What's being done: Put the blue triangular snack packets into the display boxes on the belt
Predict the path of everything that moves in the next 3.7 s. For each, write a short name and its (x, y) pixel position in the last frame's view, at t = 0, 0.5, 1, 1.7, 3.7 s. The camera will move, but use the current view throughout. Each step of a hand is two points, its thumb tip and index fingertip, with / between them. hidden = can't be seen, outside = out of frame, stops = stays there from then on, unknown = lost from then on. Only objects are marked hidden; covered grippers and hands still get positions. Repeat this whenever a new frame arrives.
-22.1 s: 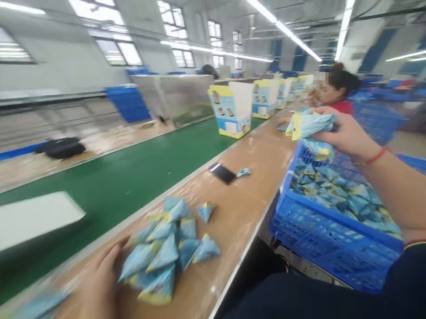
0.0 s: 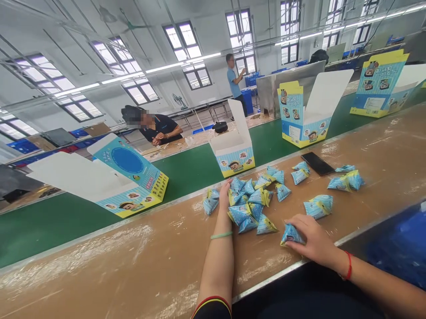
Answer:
blue triangular snack packet: (266, 225) (266, 225) (285, 203) (284, 247) (293, 243)
pair of blue snack packets: (211, 202) (211, 202) (211, 202) (211, 202) (192, 175)
right hand: (288, 239)/(285, 224) (268, 235)/(267, 212) (280, 221)/(277, 201) (285, 256)/(282, 241) (296, 246)/(288, 233)

